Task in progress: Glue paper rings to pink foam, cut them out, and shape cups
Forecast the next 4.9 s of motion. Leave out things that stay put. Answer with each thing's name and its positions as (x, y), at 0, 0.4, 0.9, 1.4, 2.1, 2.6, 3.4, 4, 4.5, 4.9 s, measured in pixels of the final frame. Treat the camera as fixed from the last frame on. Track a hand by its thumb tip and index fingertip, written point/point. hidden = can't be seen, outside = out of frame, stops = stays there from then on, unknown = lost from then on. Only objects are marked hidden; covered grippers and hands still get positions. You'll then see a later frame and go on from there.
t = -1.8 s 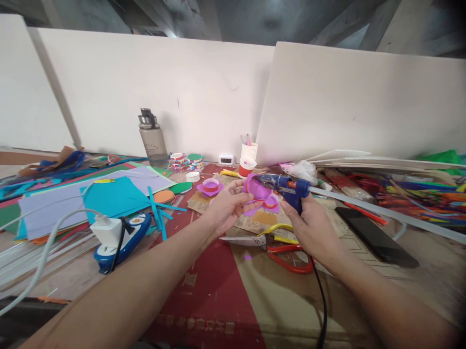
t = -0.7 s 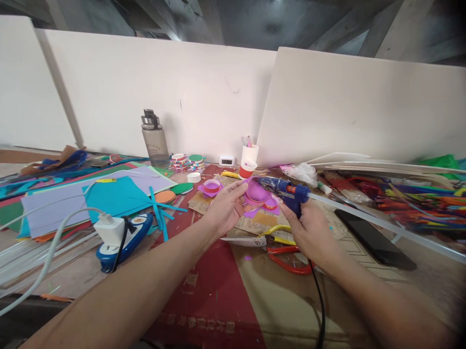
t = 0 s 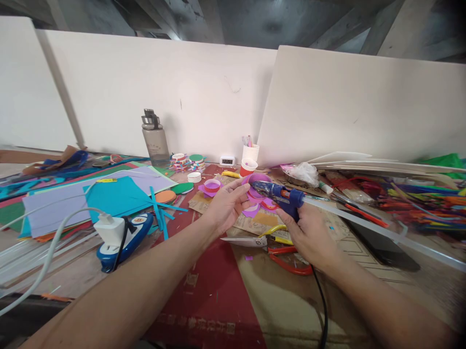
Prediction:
blue hot glue gun: (284, 196) (289, 191) (292, 191) (286, 196) (290, 191) (293, 191) (287, 193) (292, 191) (288, 194) (291, 195)
right hand: (279, 211)/(276, 200) (282, 206)/(280, 195) (284, 205)/(281, 194) (279, 210)/(277, 202) (283, 206)/(281, 194) (285, 205)/(283, 192) (283, 208)/(279, 199) (288, 204)/(284, 194) (282, 208)/(279, 201) (284, 208)/(280, 202)

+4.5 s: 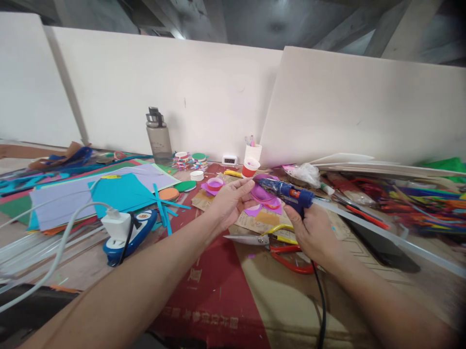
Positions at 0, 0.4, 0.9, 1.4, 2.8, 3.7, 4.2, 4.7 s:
right hand: (286, 207)/(282, 200) (287, 207)/(283, 201) (288, 208)/(284, 195) (287, 207)/(284, 204) (286, 209)/(284, 210) (284, 209)/(282, 203) (286, 207)/(285, 201) (289, 205)/(287, 198)

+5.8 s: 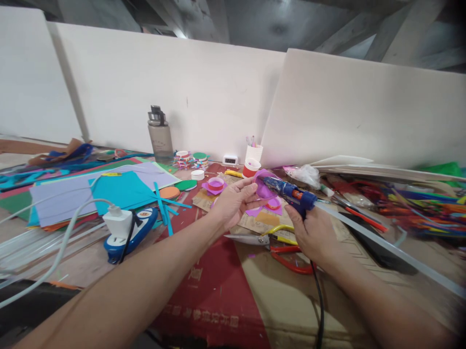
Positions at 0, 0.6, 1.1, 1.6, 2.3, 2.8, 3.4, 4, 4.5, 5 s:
blue hot glue gun: (294, 195) (299, 191) (294, 193) (290, 193) (276, 204) (278, 201) (280, 204) (281, 203) (283, 202) (280, 204)
pink foam cup with red paper ring: (265, 183) (257, 179) (256, 175) (251, 176) (249, 190) (251, 189) (252, 193) (254, 193) (251, 190) (255, 194)
left hand: (260, 185)/(260, 181) (251, 181)/(250, 179) (255, 183)/(250, 175) (249, 184)/(241, 182) (239, 175)/(251, 180) (243, 178)/(251, 181) (245, 181)/(255, 182) (247, 180)/(254, 184) (244, 179)/(248, 178) (250, 182)/(255, 183)
right hand: (287, 207)/(288, 199) (291, 202)/(286, 198) (287, 204)/(287, 195) (285, 203)/(282, 201) (282, 213)/(275, 200) (281, 211)/(276, 196) (284, 215)/(277, 198) (285, 212)/(279, 197) (286, 211)/(281, 196) (283, 214)/(279, 200)

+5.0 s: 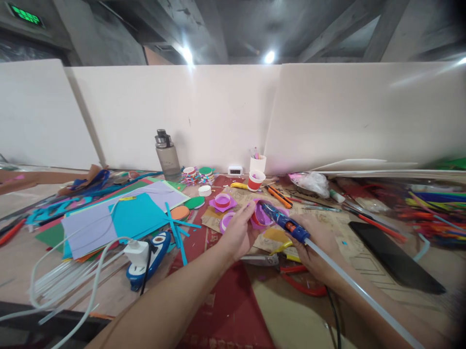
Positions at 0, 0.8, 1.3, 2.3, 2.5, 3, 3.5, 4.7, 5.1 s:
blue hot glue gun: (288, 224) (288, 223) (284, 227) (283, 226) (280, 229) (282, 228) (284, 226) (276, 234) (282, 225)
pink foam cup with red paper ring: (262, 215) (258, 213) (262, 214) (258, 213) (261, 215) (260, 214) (247, 205) (258, 214) (257, 214)
left hand: (256, 203)/(261, 204) (251, 201)/(254, 200) (255, 203)/(262, 203) (252, 202)/(255, 201) (255, 204)/(262, 204) (255, 203)/(260, 203) (242, 196)/(243, 195) (249, 201)/(266, 206) (251, 202)/(260, 204)
right hand: (292, 234)/(286, 220) (293, 234)/(287, 219) (292, 238)/(283, 222) (293, 236)/(283, 221) (292, 239)/(280, 224) (294, 237)/(282, 223) (292, 235)/(284, 221) (287, 243)/(275, 229) (293, 237)/(283, 222)

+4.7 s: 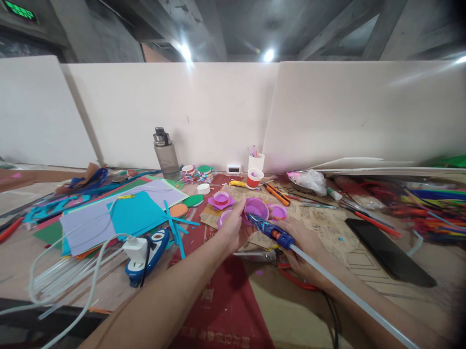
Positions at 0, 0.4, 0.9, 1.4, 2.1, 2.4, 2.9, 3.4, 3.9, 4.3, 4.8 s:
blue hot glue gun: (273, 231) (279, 222) (278, 222) (278, 222) (279, 220) (278, 219) (277, 225) (280, 221) (277, 220) (275, 225) (282, 218)
pink foam cup with red paper ring: (256, 211) (255, 211) (246, 204) (256, 212) (252, 209) (256, 211) (257, 214) (251, 207) (255, 211) (246, 203) (256, 213)
left hand: (247, 198)/(263, 203) (248, 199)/(257, 202) (240, 196)/(245, 190) (250, 196)/(263, 200) (249, 204)/(251, 189) (252, 205)/(256, 199) (251, 199)/(260, 199) (246, 197)/(254, 193) (249, 199)/(259, 196) (240, 194)/(249, 189) (248, 200)/(263, 199)
right hand: (283, 239)/(272, 225) (289, 233)/(280, 219) (289, 234)/(279, 218) (290, 233)/(279, 219) (289, 231)/(280, 217) (289, 231)/(280, 216) (289, 235)/(278, 222) (290, 231)/(281, 217) (289, 231)/(280, 218) (284, 235)/(276, 223) (283, 230)/(279, 220)

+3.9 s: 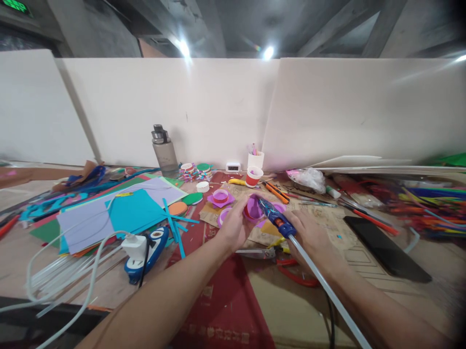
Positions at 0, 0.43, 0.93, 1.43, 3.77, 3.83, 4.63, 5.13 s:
blue hot glue gun: (277, 218) (275, 223) (282, 216) (277, 224) (281, 218) (280, 218) (293, 208) (314, 194)
pink foam cup with red paper ring: (254, 208) (246, 201) (255, 211) (253, 209) (254, 211) (255, 212) (248, 207) (254, 208)
left hand: (249, 197)/(259, 194) (240, 192)/(248, 186) (248, 198)/(262, 197) (247, 194)/(262, 195) (248, 197)/(257, 201) (249, 198)/(260, 204) (237, 191)/(252, 197) (249, 197)/(252, 199)
right hand: (289, 229)/(279, 215) (283, 233)/(276, 221) (282, 228)/(279, 218) (279, 235)/(272, 223) (288, 229)/(282, 218) (288, 231)/(281, 218) (288, 219)/(285, 222) (308, 203)/(303, 204)

